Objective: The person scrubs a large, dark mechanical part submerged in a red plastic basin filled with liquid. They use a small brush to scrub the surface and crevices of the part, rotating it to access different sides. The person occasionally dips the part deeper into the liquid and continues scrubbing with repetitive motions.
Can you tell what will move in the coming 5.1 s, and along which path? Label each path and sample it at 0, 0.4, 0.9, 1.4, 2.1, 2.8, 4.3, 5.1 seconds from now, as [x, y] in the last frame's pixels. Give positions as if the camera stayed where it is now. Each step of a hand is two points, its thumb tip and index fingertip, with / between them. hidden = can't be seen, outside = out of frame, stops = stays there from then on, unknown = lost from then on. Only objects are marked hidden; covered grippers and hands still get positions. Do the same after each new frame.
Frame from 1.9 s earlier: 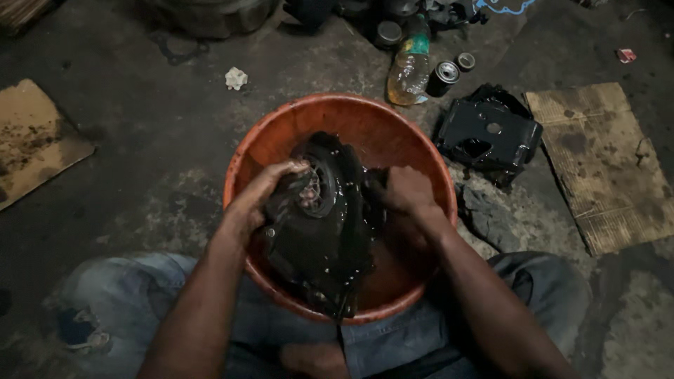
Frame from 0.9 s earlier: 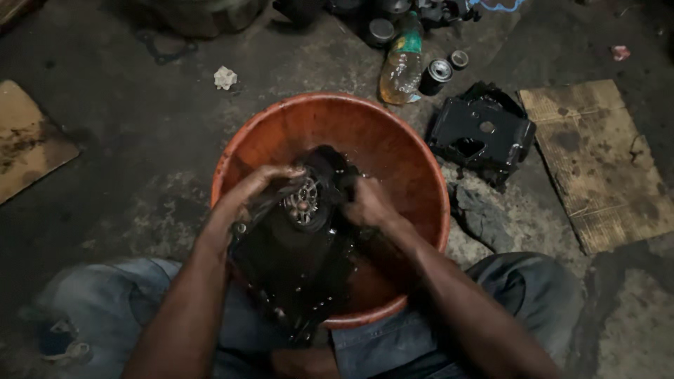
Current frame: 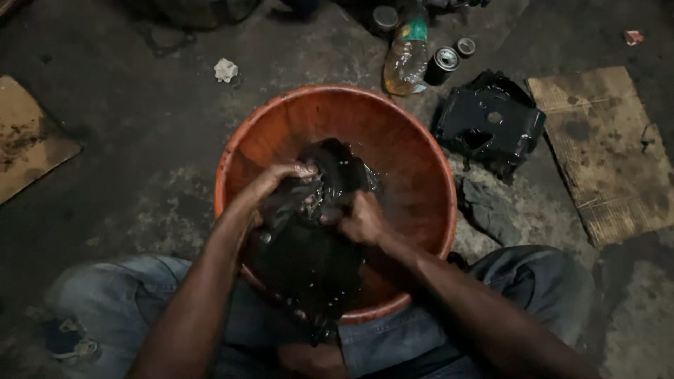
black engine fan cover with round grille: [309, 240] [304, 247] [303, 245] [304, 246] [305, 245] [310, 238] [305, 210] [311, 221]
small dark scrubbing brush: [334, 211] [332, 216] [327, 220] [317, 219] [311, 207] [313, 195] [387, 174] [321, 194]
left hand: [304, 171]/[311, 180] [302, 172]/[309, 178] [302, 172]/[311, 178] [300, 173]/[309, 178] [295, 176]/[306, 177] [299, 163]/[308, 169] [262, 153]/[272, 149] [291, 171]/[302, 172]
right hand: [328, 217]/[330, 209] [341, 222]/[333, 214] [333, 227]/[318, 214] [317, 221]/[315, 208] [316, 213]/[305, 203] [313, 208]/[300, 186] [386, 177]/[394, 174] [323, 203]/[326, 200]

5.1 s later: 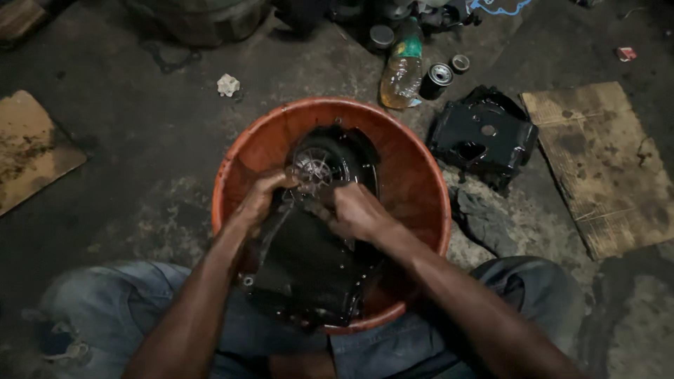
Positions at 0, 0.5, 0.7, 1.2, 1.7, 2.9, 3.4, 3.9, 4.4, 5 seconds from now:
black engine fan cover with round grille: [311, 230] [320, 220] [320, 223] [313, 226] [320, 227] [326, 228] [323, 230] [324, 227] [324, 228] [309, 216]
small dark scrubbing brush: [321, 203] [335, 157] [306, 187] [322, 208] [316, 175] [317, 171] [320, 200] [322, 186] [336, 198] [370, 154]
left hand: [292, 180]/[303, 182] [290, 181]/[302, 166] [293, 167]/[306, 171] [281, 156]/[305, 161] [287, 157]/[291, 162] [290, 163]/[310, 164] [293, 163]/[305, 169] [297, 161]/[299, 153] [296, 160]/[291, 152] [283, 151]/[284, 139]
right hand: [323, 211]/[326, 209] [333, 163]/[335, 145] [324, 194]/[301, 187] [335, 228]/[312, 211] [316, 177]/[312, 164] [317, 172]/[320, 162] [321, 213]/[310, 199] [319, 193]/[315, 177] [332, 218]/[326, 194] [388, 165]/[385, 140]

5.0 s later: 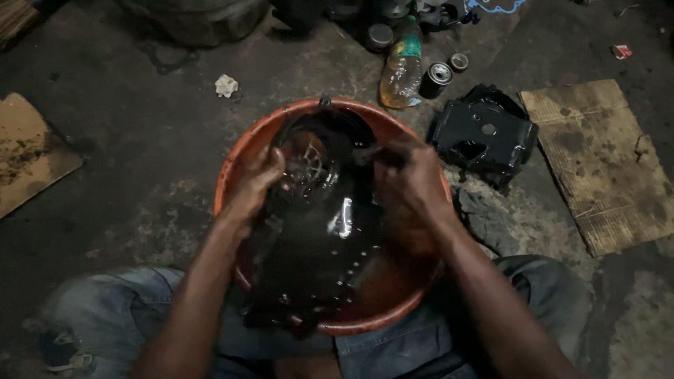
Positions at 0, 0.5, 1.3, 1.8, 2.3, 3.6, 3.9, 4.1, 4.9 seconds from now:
black engine fan cover with round grille: [311, 219] [302, 210] [320, 228] [325, 226] [324, 224] [322, 223] [320, 221] [319, 219] [317, 212]
small dark scrubbing brush: [371, 156] [370, 192] [312, 178] [321, 172] [339, 167] [335, 188] [361, 170] [381, 171] [366, 165]
left hand: [284, 154]/[284, 141] [274, 154]/[270, 122] [302, 155]/[300, 147] [305, 162]/[312, 167] [304, 165]/[302, 158] [295, 157]/[296, 151] [288, 153]/[289, 149] [289, 162]/[286, 147] [306, 157]/[299, 136]
right hand: [390, 167]/[386, 142] [375, 206]/[380, 201] [305, 190]/[319, 168] [315, 178]/[331, 156] [333, 169]/[350, 156] [330, 194]/[342, 184] [360, 179]/[364, 167] [388, 171]/[400, 161] [363, 170]/[375, 154]

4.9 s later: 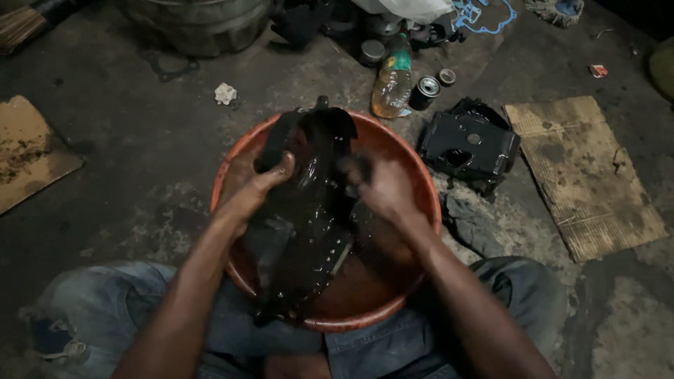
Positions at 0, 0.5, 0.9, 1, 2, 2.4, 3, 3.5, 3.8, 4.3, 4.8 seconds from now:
black engine fan cover with round grille: [305, 211] [312, 214] [304, 180] [310, 174] [312, 193] [301, 200] [309, 199] [308, 197] [303, 191] [278, 176] [298, 174]
small dark scrubbing brush: [354, 169] [366, 161] [379, 186] [379, 185] [380, 182] [357, 201] [319, 220] [344, 203] [377, 174] [356, 204] [311, 221]
left hand: [295, 158]/[289, 139] [303, 158]/[297, 153] [338, 153]/[309, 104] [359, 164]/[333, 90] [257, 224]/[324, 216] [264, 174]/[266, 187] [286, 176]/[303, 191] [284, 175]/[303, 191] [267, 172]/[287, 186] [248, 168]/[267, 173] [280, 172]/[301, 185]
right hand: [351, 174]/[363, 159] [365, 161]/[370, 145] [380, 188]/[389, 185] [380, 191]/[385, 188] [380, 185]/[390, 184] [343, 203]/[345, 188] [334, 231]/[313, 203] [352, 217]/[334, 187] [375, 182]/[376, 170] [362, 212]/[368, 210] [335, 243]/[317, 223]

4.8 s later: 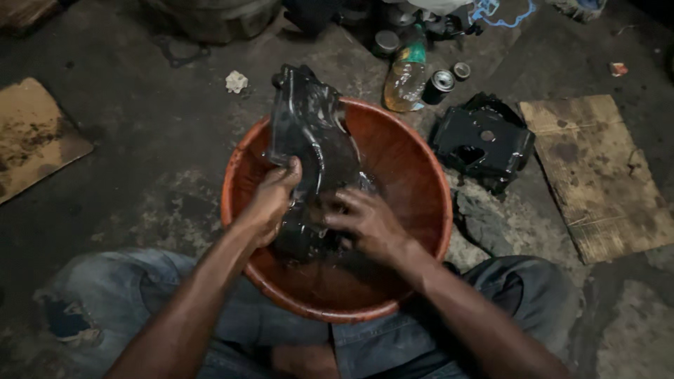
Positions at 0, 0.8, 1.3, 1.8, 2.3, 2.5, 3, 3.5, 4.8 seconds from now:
black engine fan cover with round grille: [314, 163] [321, 167] [324, 170] [320, 168] [314, 178] [311, 172] [327, 174] [350, 210] [362, 200]
small dark scrubbing brush: [324, 211] [342, 217] [319, 191] [325, 202] [325, 231] [318, 259] [334, 229] [399, 147] [381, 140]
left hand: [296, 160]/[316, 174] [302, 163]/[317, 171] [294, 167]/[306, 157] [295, 165]/[332, 193] [296, 157]/[342, 173] [324, 178]/[339, 180] [329, 201]/[346, 204] [338, 207]/[354, 186] [350, 114]/[371, 114]
right hand: [347, 233]/[330, 212] [362, 234]/[331, 224] [335, 207]/[319, 178] [327, 212]/[318, 191] [335, 244]/[319, 223] [343, 280]/[313, 258] [350, 244]/[331, 229] [404, 153]/[403, 139] [369, 149]/[372, 129]

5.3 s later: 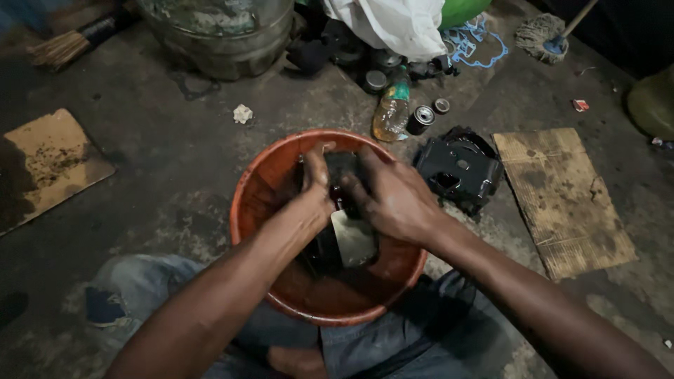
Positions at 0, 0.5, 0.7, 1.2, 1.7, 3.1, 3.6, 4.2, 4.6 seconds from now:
black engine fan cover with round grille: [340, 214] [346, 214] [344, 212] [320, 199] [322, 203] [325, 198] [327, 203] [315, 203] [314, 200]
small dark scrubbing brush: [356, 171] [362, 165] [365, 161] [359, 152] [352, 156] [346, 154] [348, 166] [361, 193] [346, 176]
left hand: [329, 144]/[345, 144] [332, 147]/[346, 148] [340, 145]/[355, 147] [319, 133]/[337, 141] [328, 140]/[335, 151] [332, 132]/[337, 143] [327, 141]/[332, 144] [309, 144]/[322, 154] [303, 141]/[316, 147]
right hand: [349, 179]/[357, 156] [351, 167]/[366, 154] [354, 169]/[359, 150] [350, 155]/[367, 129] [344, 155]/[353, 136] [343, 169]/[356, 148] [343, 179]/[360, 162] [361, 196]/[370, 180] [344, 179]/[356, 161]

